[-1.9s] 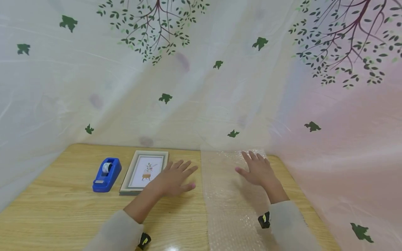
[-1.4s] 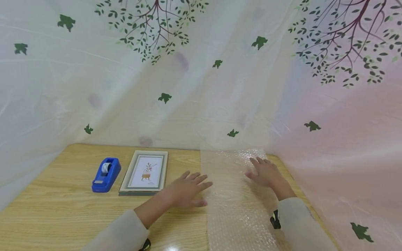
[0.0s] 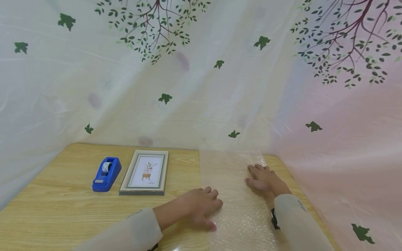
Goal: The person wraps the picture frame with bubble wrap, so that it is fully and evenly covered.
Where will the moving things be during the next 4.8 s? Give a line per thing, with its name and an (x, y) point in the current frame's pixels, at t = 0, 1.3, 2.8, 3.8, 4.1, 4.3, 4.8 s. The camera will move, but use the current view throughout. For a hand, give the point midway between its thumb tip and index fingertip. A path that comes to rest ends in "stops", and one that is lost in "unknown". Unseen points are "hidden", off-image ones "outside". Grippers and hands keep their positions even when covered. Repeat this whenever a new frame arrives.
bubble wrap sheet: (242, 202) (238, 203) (233, 205) (228, 204) stops
left hand: (219, 217) (229, 236) (226, 243) (218, 241) (215, 239) stops
right hand: (248, 172) (237, 171) (231, 176) (227, 176) stops

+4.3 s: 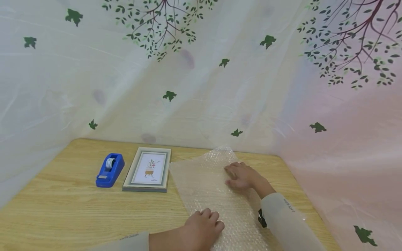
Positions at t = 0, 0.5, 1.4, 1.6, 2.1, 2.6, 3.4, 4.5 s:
left hand: (215, 237) (214, 238) (215, 237) (214, 234) (216, 239) (202, 199) (157, 152) (144, 149)
right hand: (226, 174) (227, 174) (243, 177) (245, 179) stops

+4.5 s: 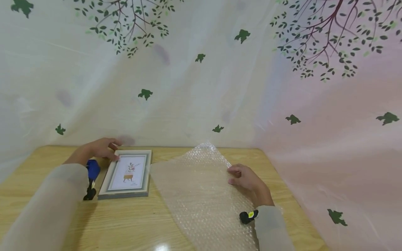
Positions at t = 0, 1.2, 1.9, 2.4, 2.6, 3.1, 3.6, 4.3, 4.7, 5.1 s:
picture frame with plant print: (128, 173) (129, 174) (127, 171) (126, 170) (126, 169) (125, 169) (121, 166) (129, 158) (140, 156) (158, 156)
left hand: (121, 152) (121, 155) (121, 152) (119, 149) (118, 146) (115, 140) (112, 134) (116, 126) (129, 124) (146, 124)

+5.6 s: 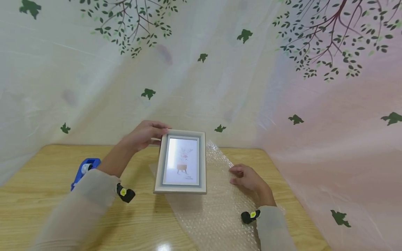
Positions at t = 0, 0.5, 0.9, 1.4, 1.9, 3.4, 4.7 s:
picture frame with plant print: (182, 161) (195, 171) (203, 178) (210, 184) (213, 190) (213, 193) (214, 193)
left hand: (170, 131) (184, 141) (192, 149) (198, 155) (203, 160) (202, 163) (202, 167)

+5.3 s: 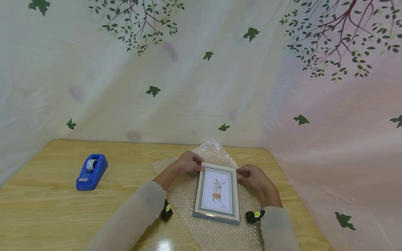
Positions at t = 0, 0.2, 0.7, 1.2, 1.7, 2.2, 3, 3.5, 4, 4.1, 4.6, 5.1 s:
right hand: (238, 175) (238, 175) (238, 175) (237, 175) (237, 175) (238, 175) (237, 175) (238, 175) (237, 175) (237, 175) (238, 175) (249, 180)

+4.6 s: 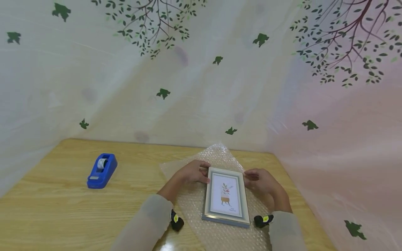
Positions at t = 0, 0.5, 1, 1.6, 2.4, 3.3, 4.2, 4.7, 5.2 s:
right hand: (245, 178) (256, 183) (270, 196) (270, 190) (255, 181) (230, 184) (229, 185) (227, 188) (224, 190)

